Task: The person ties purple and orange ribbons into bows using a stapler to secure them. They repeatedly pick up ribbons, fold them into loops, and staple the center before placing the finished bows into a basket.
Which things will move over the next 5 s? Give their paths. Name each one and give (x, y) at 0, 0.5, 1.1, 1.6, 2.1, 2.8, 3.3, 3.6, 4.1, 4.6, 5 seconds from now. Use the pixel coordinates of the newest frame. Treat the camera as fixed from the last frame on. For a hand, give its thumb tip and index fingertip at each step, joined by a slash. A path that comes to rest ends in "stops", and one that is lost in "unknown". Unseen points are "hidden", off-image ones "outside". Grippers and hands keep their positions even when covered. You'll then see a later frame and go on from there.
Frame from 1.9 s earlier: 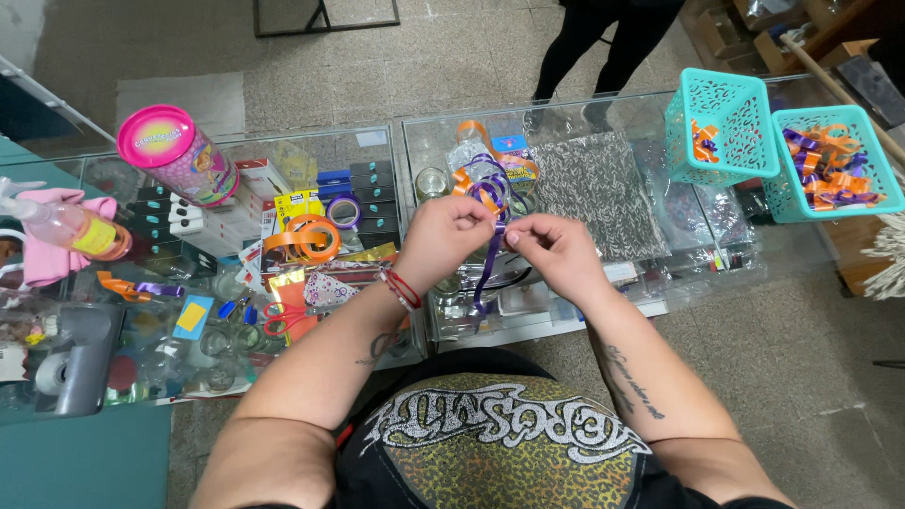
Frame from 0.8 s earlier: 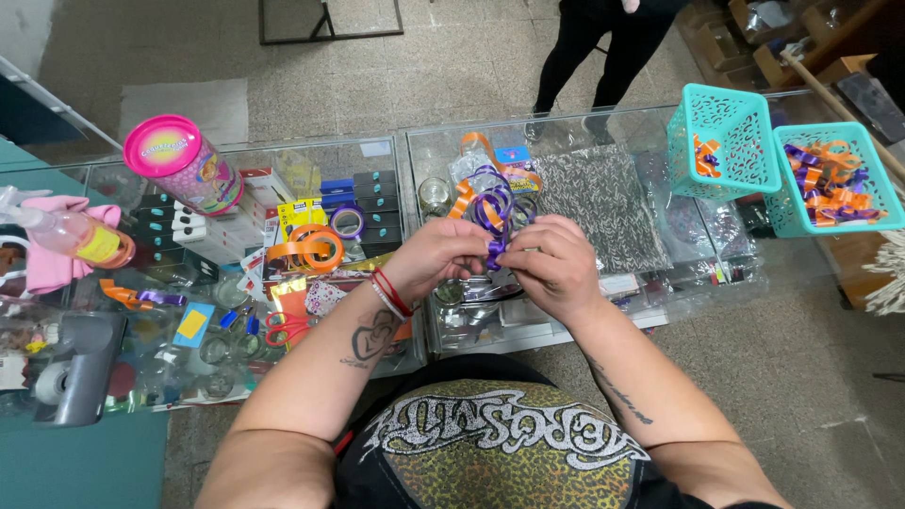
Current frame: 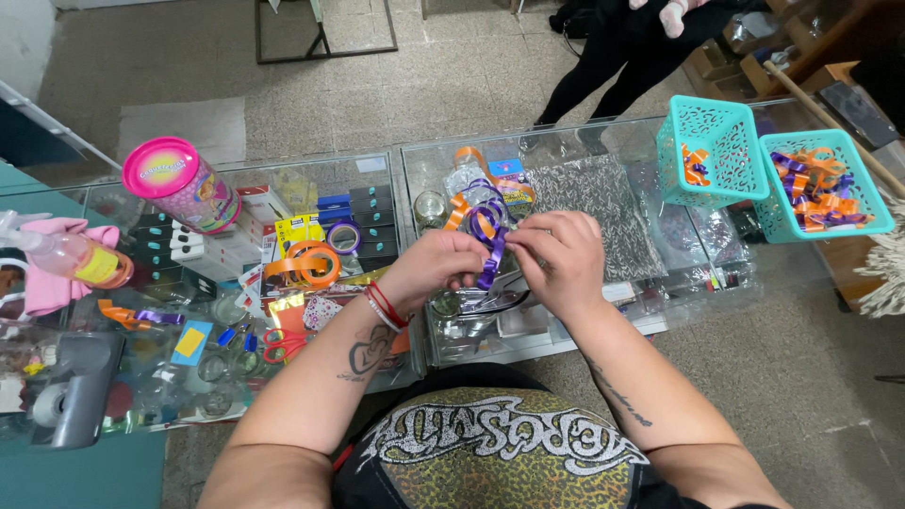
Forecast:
purple ribbon: (492, 262) (484, 258) (486, 257) (490, 255) (494, 257) (497, 259) (480, 246) (478, 251) (459, 244) (443, 251) (442, 253)
left hand: (484, 265)/(492, 262) (479, 255)/(485, 250) (485, 255)/(485, 248) (486, 252)/(487, 246) (489, 255)/(490, 249) (492, 257)/(492, 243) (477, 244)/(475, 233) (480, 240)/(477, 232) (458, 243)/(460, 235) (446, 252)/(446, 249) (441, 254)/(445, 248)
right hand: (512, 238)/(509, 238) (493, 254)/(490, 246) (495, 256)/(501, 225) (496, 256)/(500, 230) (499, 256)/(497, 230) (501, 258)/(507, 230) (488, 276)/(486, 248) (480, 281)/(481, 274) (482, 288)/(481, 280) (504, 323)/(497, 270) (501, 305)/(501, 264)

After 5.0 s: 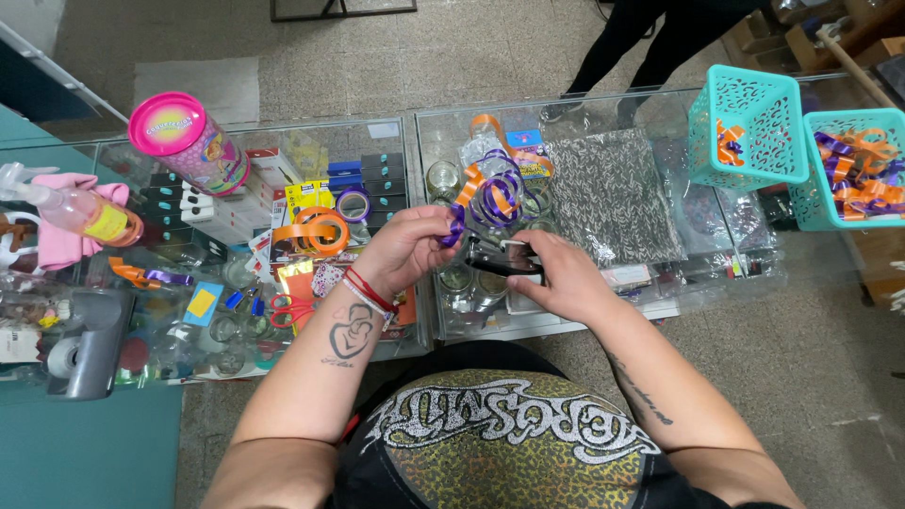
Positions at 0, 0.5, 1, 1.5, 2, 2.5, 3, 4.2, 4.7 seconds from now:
purple ribbon: (454, 226) (465, 238) (469, 243) (474, 258) (462, 226) (479, 230) (558, 235) (739, 157) (739, 157)
black and chrome stapler: (503, 259) (504, 254) (508, 257) (511, 265) (494, 275) (491, 275) (498, 281) stops
left hand: (453, 227)/(457, 221) (464, 236)/(470, 221) (467, 242)/(474, 221) (468, 254)/(479, 239) (457, 224)/(464, 210) (474, 224)/(478, 215) (537, 250)/(536, 239) (467, 237)/(474, 228) (481, 231)/(492, 218)
right hand: (511, 283)/(514, 241) (519, 266)/(505, 254) (515, 275)/(509, 243) (517, 282)/(523, 255) (505, 295)/(508, 256) (504, 299)/(507, 249) (549, 261)/(553, 255) (505, 231)/(507, 223) (502, 231)/(503, 229)

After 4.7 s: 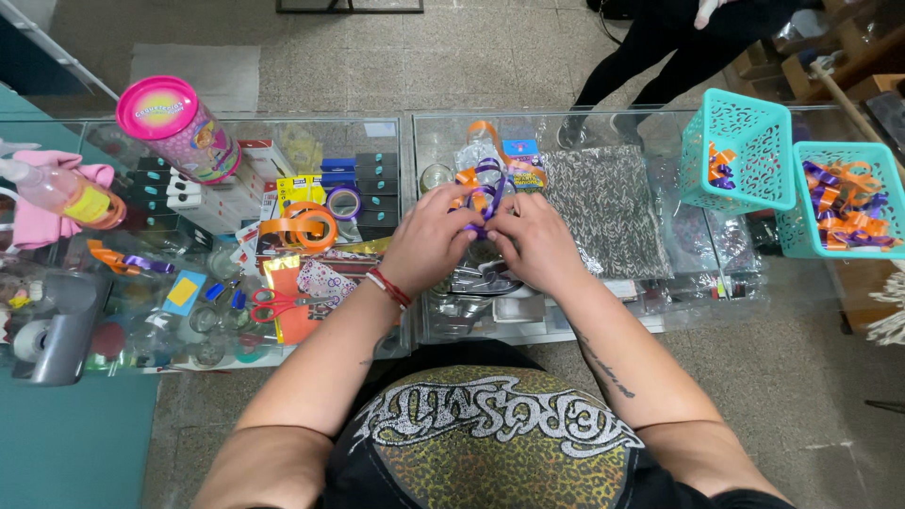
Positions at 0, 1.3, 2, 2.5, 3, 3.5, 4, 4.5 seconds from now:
purple ribbon: (482, 212) (500, 239) (521, 261) (518, 278) (518, 270) (530, 271) (531, 261) (545, 272)
left hand: (471, 234)/(483, 222) (496, 235)/(502, 236) (519, 258)/(524, 250) (512, 249)/(519, 244) (511, 238)/(514, 226) (501, 254)/(514, 249) (495, 257)/(502, 266) (497, 259)/(520, 261)
right hand: (492, 236)/(493, 234) (547, 244)/(538, 206) (540, 245)/(526, 228) (531, 242)/(529, 237) (511, 250)/(506, 247) (516, 254)/(510, 253) (531, 257)/(521, 257) (530, 259)/(523, 254)

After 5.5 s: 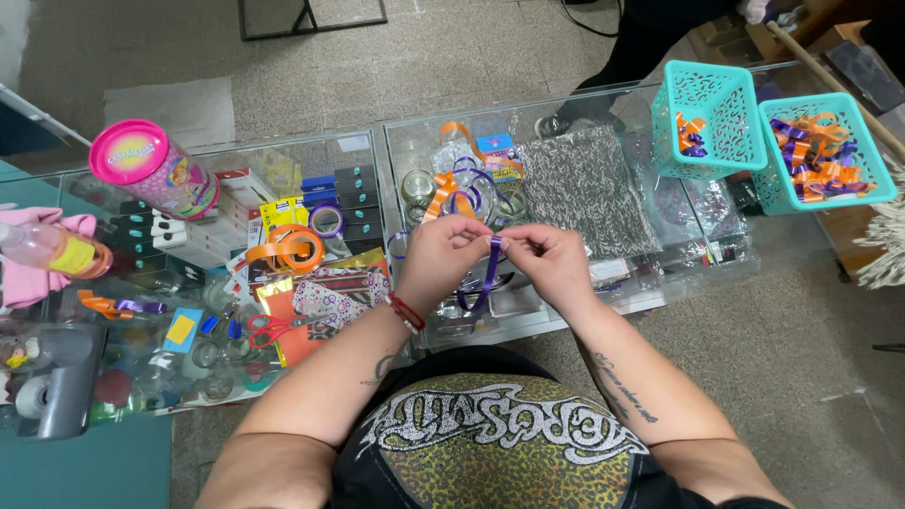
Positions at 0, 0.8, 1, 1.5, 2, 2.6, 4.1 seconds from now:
purple ribbon: (488, 271) (480, 237) (483, 244) (482, 256) (481, 257) (475, 250) (473, 254)
left hand: (489, 243)/(488, 234) (467, 230)/(474, 227) (475, 239)/(481, 237) (477, 254)/(479, 251) (473, 255)/(477, 257) (470, 250)/(473, 255) (472, 253)/(471, 240)
right hand: (504, 245)/(502, 235) (494, 248)/(489, 243) (502, 236)/(496, 243) (496, 250)/(491, 269) (502, 235)/(499, 229) (485, 250)/(485, 231) (489, 251)/(492, 236)

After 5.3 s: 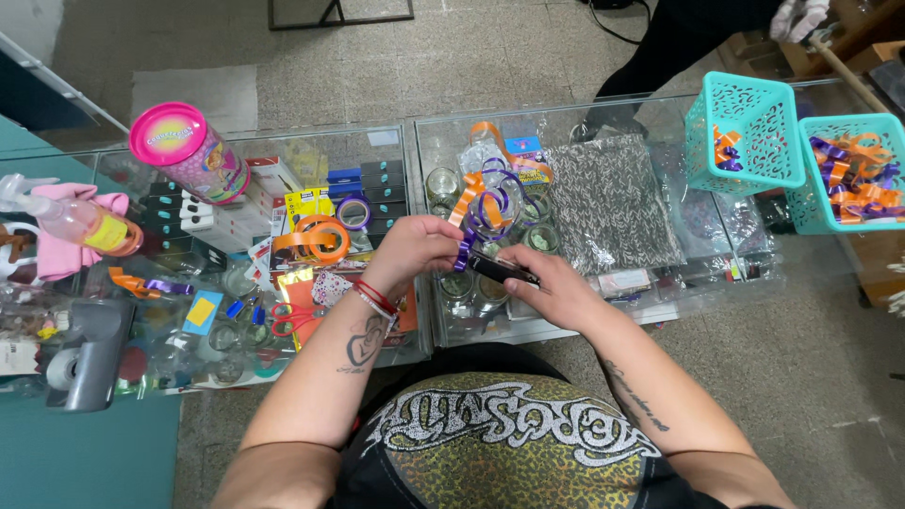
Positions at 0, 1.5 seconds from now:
purple ribbon: (464, 252) (468, 232)
right hand: (503, 281)/(493, 261) (501, 301)/(505, 263)

